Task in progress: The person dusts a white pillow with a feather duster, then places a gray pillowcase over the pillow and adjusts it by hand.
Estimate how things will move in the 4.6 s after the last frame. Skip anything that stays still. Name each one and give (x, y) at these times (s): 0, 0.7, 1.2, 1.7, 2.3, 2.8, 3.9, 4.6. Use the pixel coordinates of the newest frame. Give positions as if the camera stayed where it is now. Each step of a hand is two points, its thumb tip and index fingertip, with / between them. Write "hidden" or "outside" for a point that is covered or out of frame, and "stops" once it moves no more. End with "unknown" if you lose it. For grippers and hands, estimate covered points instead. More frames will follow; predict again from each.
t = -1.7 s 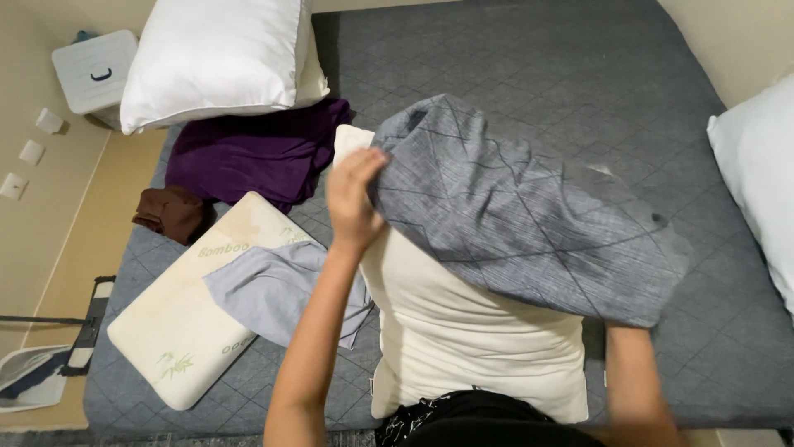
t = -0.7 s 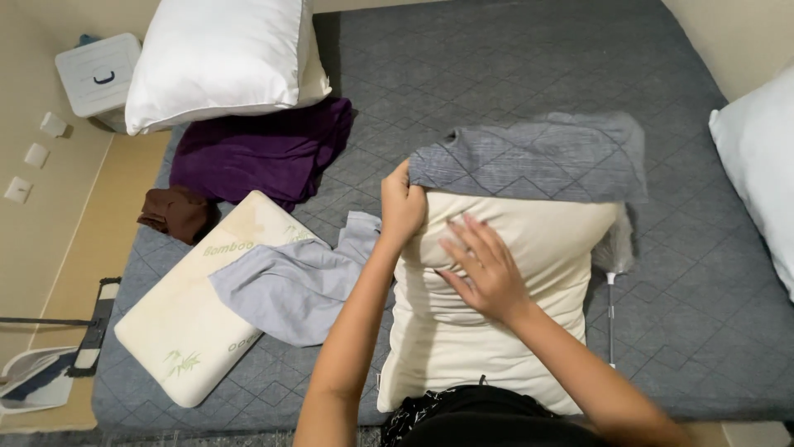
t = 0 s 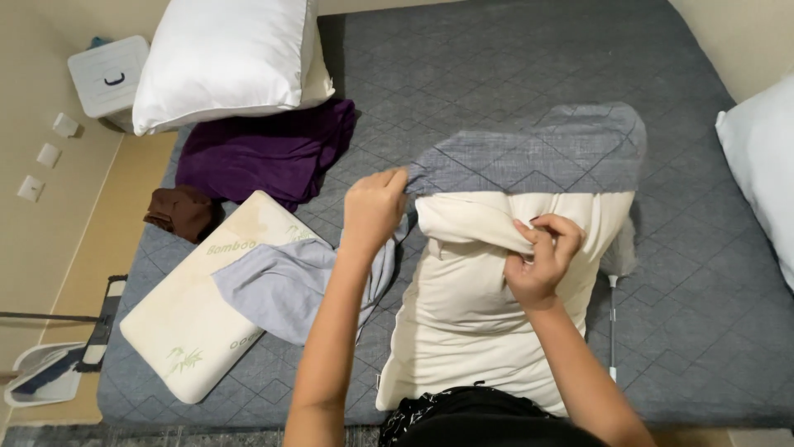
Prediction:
cream white pillow: (494, 292) (507, 292) (514, 297) (519, 298) (514, 266) (462, 284) (446, 291) (440, 303)
gray diamond-patterned pillowcase: (540, 156) (533, 166) (559, 164) (540, 168) (562, 136) (429, 174) (367, 202) (391, 198)
left hand: (405, 197)/(405, 186) (443, 252)/(432, 254) (479, 221)/(482, 180) (507, 250)/(516, 212) (567, 331)/(582, 284) (430, 301)/(440, 278) (484, 234)/(495, 187) (565, 306)/(564, 264)
right hand: (519, 244)/(516, 223) (529, 230)/(528, 212) (519, 251)/(512, 217) (477, 246)/(486, 217) (480, 235)/(477, 204) (487, 210)/(484, 172) (491, 235)/(497, 231) (446, 261)/(449, 238)

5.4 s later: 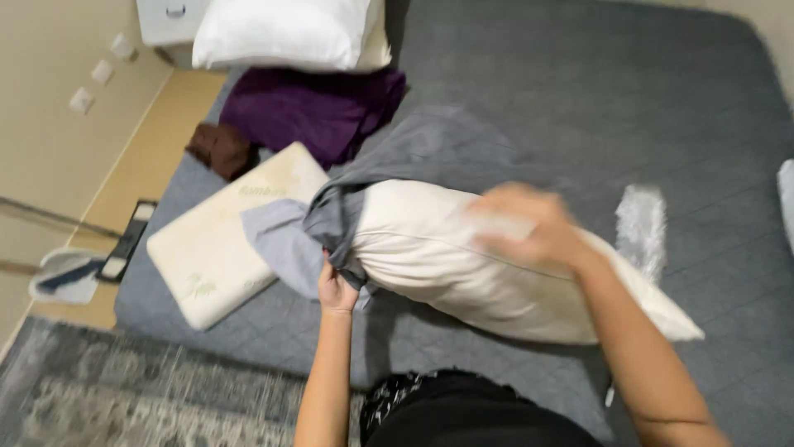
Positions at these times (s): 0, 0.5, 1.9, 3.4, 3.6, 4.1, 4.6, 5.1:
cream white pillow: (496, 263) (481, 292) (562, 299) (561, 292) (560, 306) (550, 307) (561, 318) (579, 285)
gray diamond-patterned pillowcase: (391, 161) (357, 174) (482, 177) (478, 187) (476, 198) (472, 207) (468, 222) (486, 201)
left hand: (328, 255)/(335, 239) (330, 255)/(345, 242) (455, 158)/(449, 166) (483, 236)/(485, 219) (473, 238)/(478, 223) (427, 273)/(405, 241) (438, 322)/(423, 306) (460, 272)/(444, 252)
right hand: (477, 236)/(467, 206) (490, 274)/(485, 256) (510, 324)/(503, 314) (484, 252)/(492, 241) (505, 233)/(518, 216) (521, 236)/(536, 227) (528, 243)/(539, 237) (484, 287)/(481, 257)

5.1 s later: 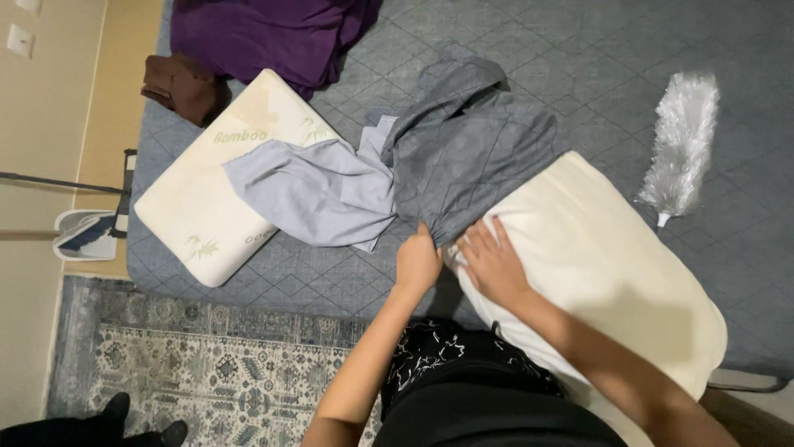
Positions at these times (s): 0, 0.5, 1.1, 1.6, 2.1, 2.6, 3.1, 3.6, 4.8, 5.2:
cream white pillow: (577, 276) (599, 283) (576, 234) (609, 256) (511, 242) (500, 261) (507, 267) (507, 262) (519, 260) (524, 255)
gray diamond-patterned pillowcase: (469, 149) (509, 133) (567, 71) (691, 68) (556, 39) (556, 79) (572, 111) (608, 102) (587, 114) (553, 121)
left hand: (437, 247)/(418, 222) (523, 250)/(510, 213) (537, 197)/(508, 144) (640, 192)/(668, 188) (560, 168)/(577, 154) (527, 166)/(542, 144) (561, 229)/(568, 218) (562, 216)/(570, 203) (459, 159)/(464, 133) (451, 195)/(457, 175)
right hand: (461, 275)/(457, 239) (488, 220)/(485, 192) (541, 218)/(550, 189) (563, 161)/(581, 133) (583, 155)/(599, 135) (570, 205)/(586, 188) (524, 131)/(517, 120) unknown

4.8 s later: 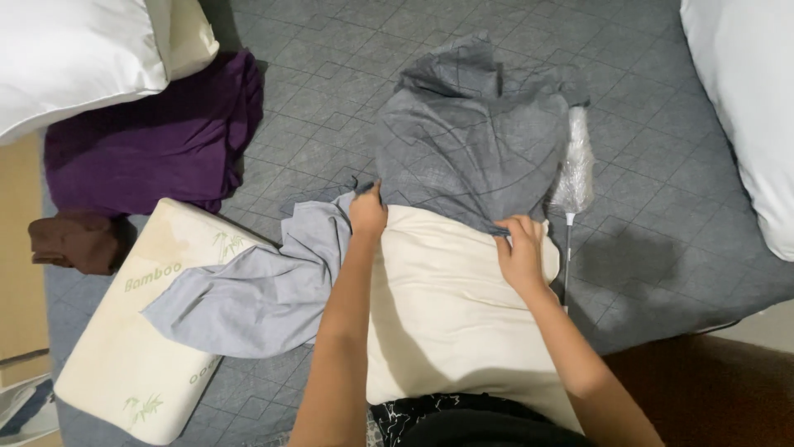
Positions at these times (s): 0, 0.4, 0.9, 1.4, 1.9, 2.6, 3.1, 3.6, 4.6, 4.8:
cream white pillow: (469, 286) (468, 284) (463, 296) (441, 286) (431, 300) (450, 302) (439, 311) (438, 309) (455, 358) (461, 375)
gray diamond-patterned pillowcase: (478, 137) (450, 154) (447, 171) (404, 181) (407, 182) (389, 177) (373, 204) (361, 203) (353, 229) (351, 239)
left hand: (384, 205)/(380, 180) (384, 248)/(383, 228) (392, 303)/(390, 281) (397, 313)/(392, 320) (343, 290)/(313, 272) (375, 322)/(364, 313) (350, 308)/(334, 286) (394, 229)/(389, 200) (397, 297)/(397, 262) (416, 324)/(415, 290)
right hand: (495, 240)/(496, 227) (405, 273)/(405, 252) (421, 204)/(417, 185) (437, 244)/(434, 221) (444, 263)/(443, 236) (384, 248)/(389, 213) (462, 241)/(461, 229) (489, 249)/(488, 236) (426, 306)/(427, 284) (417, 303)/(412, 265)

